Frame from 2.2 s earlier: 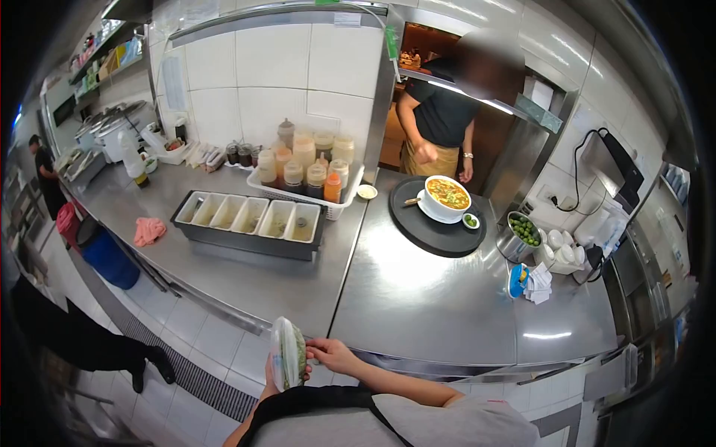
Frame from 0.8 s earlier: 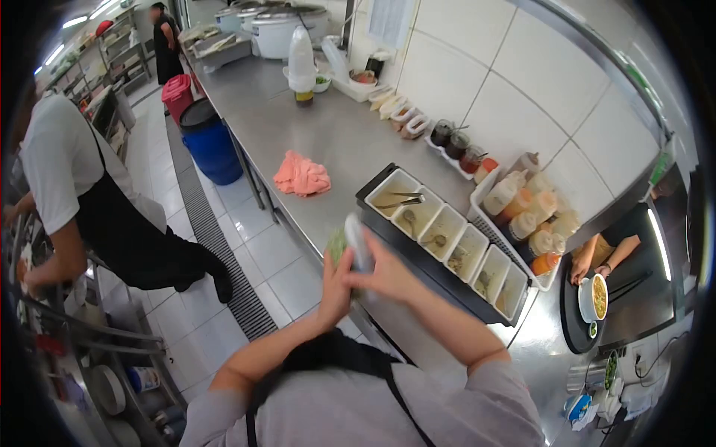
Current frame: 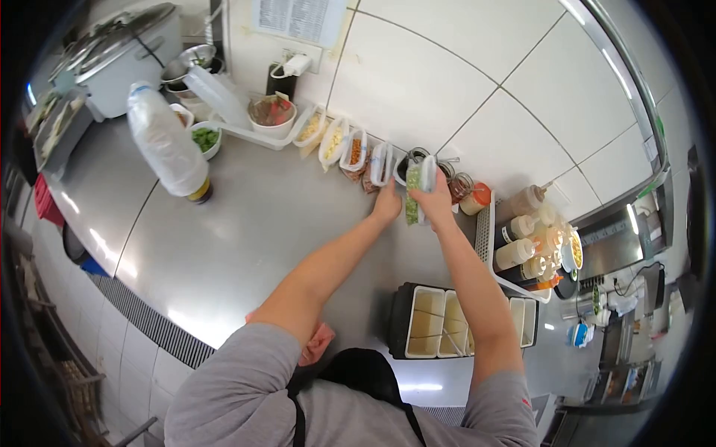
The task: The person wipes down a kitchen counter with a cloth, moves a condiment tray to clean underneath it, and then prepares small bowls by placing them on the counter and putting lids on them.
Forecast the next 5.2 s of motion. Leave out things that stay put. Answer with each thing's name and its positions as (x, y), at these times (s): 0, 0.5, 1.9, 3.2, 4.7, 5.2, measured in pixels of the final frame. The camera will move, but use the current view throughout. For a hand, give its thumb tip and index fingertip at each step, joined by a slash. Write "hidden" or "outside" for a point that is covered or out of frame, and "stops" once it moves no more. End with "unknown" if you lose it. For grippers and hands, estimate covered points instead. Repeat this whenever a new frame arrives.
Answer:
clear bag of green vegetables: (420, 190) (393, 159) (392, 173) stops
tall plastic-wrapped stack of cups: (168, 143) (168, 143) (179, 112) outside hidden hidden
pink cloth: (317, 341) (317, 341) (317, 341) hidden (240, 300) hidden
left hand: (400, 195)/(397, 178) (383, 178)/(379, 163) (155, 320)/(150, 312) (98, 203)/(98, 196) (151, 252)/(156, 247) (329, 362)/(333, 344)
right hand: (413, 191)/(436, 165) (383, 168)/(408, 154) (131, 73)/(140, 38) outside (200, 303)/(210, 291) outside

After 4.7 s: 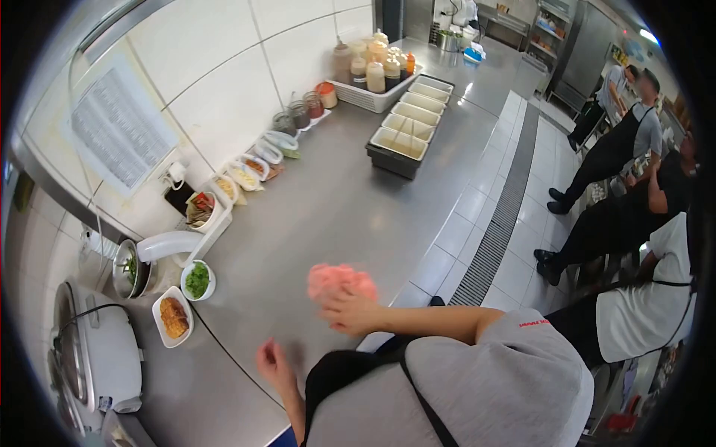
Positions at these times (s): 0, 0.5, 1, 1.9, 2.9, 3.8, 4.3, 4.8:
pink cloth: (341, 285) hidden hidden hidden (416, 228) (376, 239) stops
metal tongs: (405, 132) (405, 132) (405, 132) (417, 149) hidden (103, 282) (143, 223) (143, 223)
left hand: (276, 346)/(273, 341) (406, 210)/(394, 210) (396, 147)/(367, 156) (425, 140)/(410, 135) (104, 297)/(102, 303) (125, 291)/(119, 290) (346, 220)/(339, 221) (375, 183)/(367, 183)
right hand: (335, 317)/(326, 301) (514, 197)/(514, 200) (528, 250)/(529, 257) (538, 273)/(536, 281) (412, 228)/(406, 211) (454, 82)/(455, 84) (440, 91)/(440, 93) (459, 88)/(460, 91)

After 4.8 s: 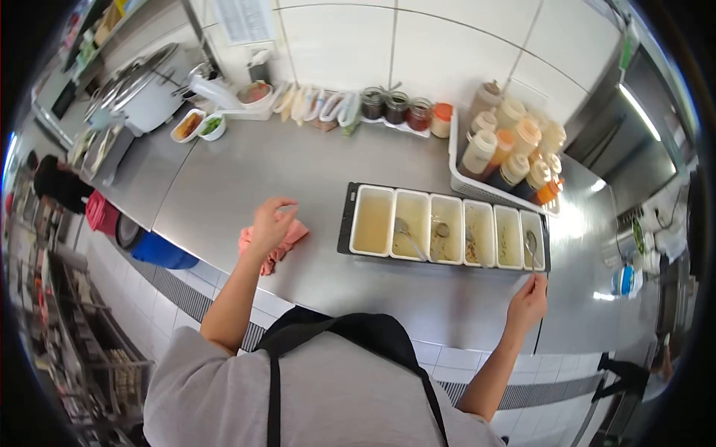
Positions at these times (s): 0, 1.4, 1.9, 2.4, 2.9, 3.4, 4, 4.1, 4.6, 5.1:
pink cloth: (276, 241) (276, 241) (276, 241) (305, 279) (339, 319) (440, 411) (495, 337) (491, 332) (506, 366) (489, 423)
black condiment tray with white compartments: (447, 229) (447, 229) (447, 229) (447, 229) (447, 229) (447, 229) (458, 233) (456, 229) (495, 266) (557, 302)
small metal spoon: (534, 279) (350, 76) (354, 79) hidden hidden hidden hidden hidden hidden hidden
left hand: (292, 210)/(292, 203) (331, 106)/(328, 105) (340, 109)/(338, 108) (292, 248)/(305, 236) (365, 310)/(382, 299) (444, 382)/(457, 367) (355, 210)/(355, 210) (356, 214)/(358, 211) (398, 265)/(403, 254) (505, 293)/(505, 283)
right hand: (527, 277)/(525, 281) (347, 77)/(353, 82) (352, 84)/(354, 89) (386, 194)/(384, 198) (351, 306)/(354, 303) (444, 403)/(444, 401) (495, 344)/(523, 333) (469, 332)/(493, 317) (503, 372)/(514, 365) (501, 421)/(500, 421)

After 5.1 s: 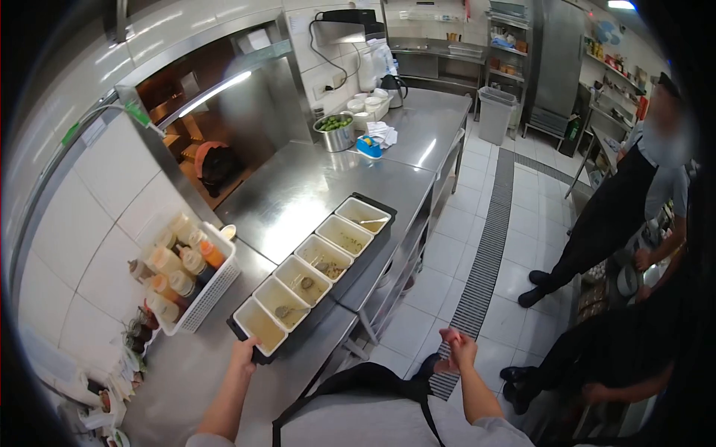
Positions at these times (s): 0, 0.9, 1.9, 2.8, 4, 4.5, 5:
pink cloth: (451, 350) (515, 284) (443, 125) (459, 96) (373, 207) (280, 335) (213, 434)
black condiment tray with white compartments: (314, 272) (411, 149) (419, 115) (422, 108) stops
left hand: (259, 340)/(259, 332) (405, 171)/(399, 174) (402, 122)/(398, 127) (399, 124)/(405, 133) (466, 255)/(464, 261) (303, 302)/(281, 315) (206, 428)/(202, 433)
right hand: (452, 337)/(456, 334) (515, 282)/(514, 288) (448, 129)/(445, 128) (461, 105)/(457, 102) (355, 213)/(342, 195) (270, 346)/(249, 335) (259, 302)/(256, 304)

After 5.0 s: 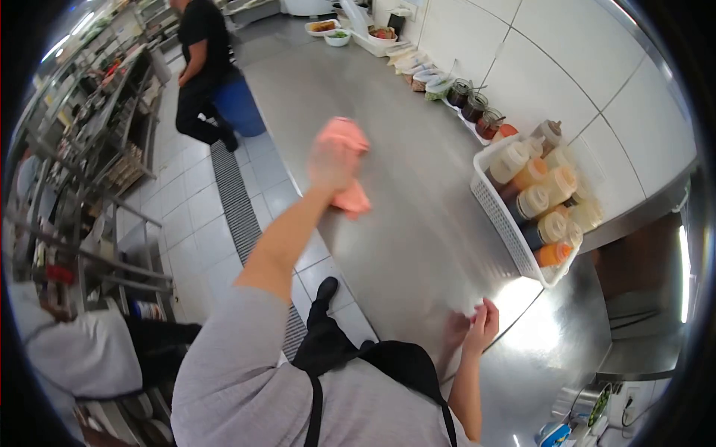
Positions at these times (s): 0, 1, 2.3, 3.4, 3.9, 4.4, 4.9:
pink cloth: (342, 162) (453, 155) (480, 381) (583, 362) (600, 340) (596, 361) (585, 377)
left hand: (350, 160)/(345, 152) (460, 165)/(472, 152) (470, 399)/(489, 384) (584, 370)/(590, 364) (613, 344)/(614, 333) (599, 363)/(599, 363) (585, 380)/(583, 379)
right hand: (484, 307)/(483, 300) (423, 249)/(426, 246) outside outside stops

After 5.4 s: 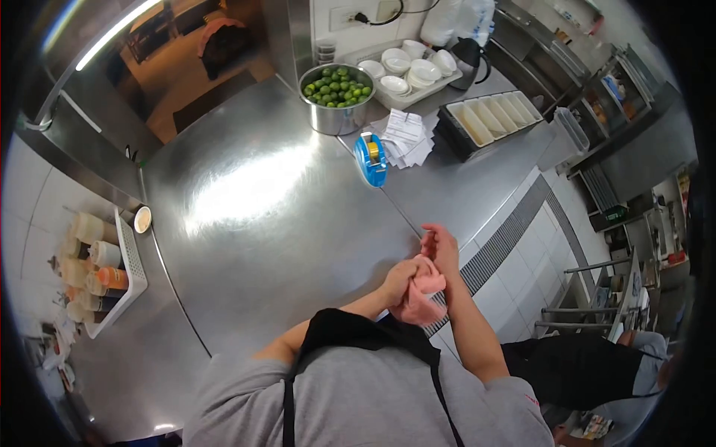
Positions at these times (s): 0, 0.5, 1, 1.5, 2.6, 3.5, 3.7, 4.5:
pink cloth: (422, 293) (404, 222) (431, 202) (414, 132) (415, 179) (353, 200) stops
paper receipts on a spike: (407, 137) (407, 137) (411, 140) (389, 144) (319, 154) stops
blue tape dispenser: (370, 159) (370, 159) (370, 159) hidden (388, 137) stops
small white bowl: hidden hidden hidden hidden (408, 82) (422, 156) stops
small white dish: (370, 70) (370, 70) (370, 70) (370, 70) (370, 70) (370, 70) (370, 70) (386, 70)
left hand: (420, 276)/(421, 281) (348, 211)/(339, 189) (416, 114)/(407, 113) (387, 106)/(383, 115) (402, 156)/(378, 137) (412, 201)/(407, 191) (424, 223)/(422, 215) (431, 166)/(429, 165)
right hand: (433, 231)/(425, 226) (407, 209)/(427, 188) (425, 227)/(431, 202) (414, 144)/(417, 122) (431, 190)/(420, 177) (434, 174)/(429, 168) (429, 115)/(423, 106) (411, 81)/(398, 64)

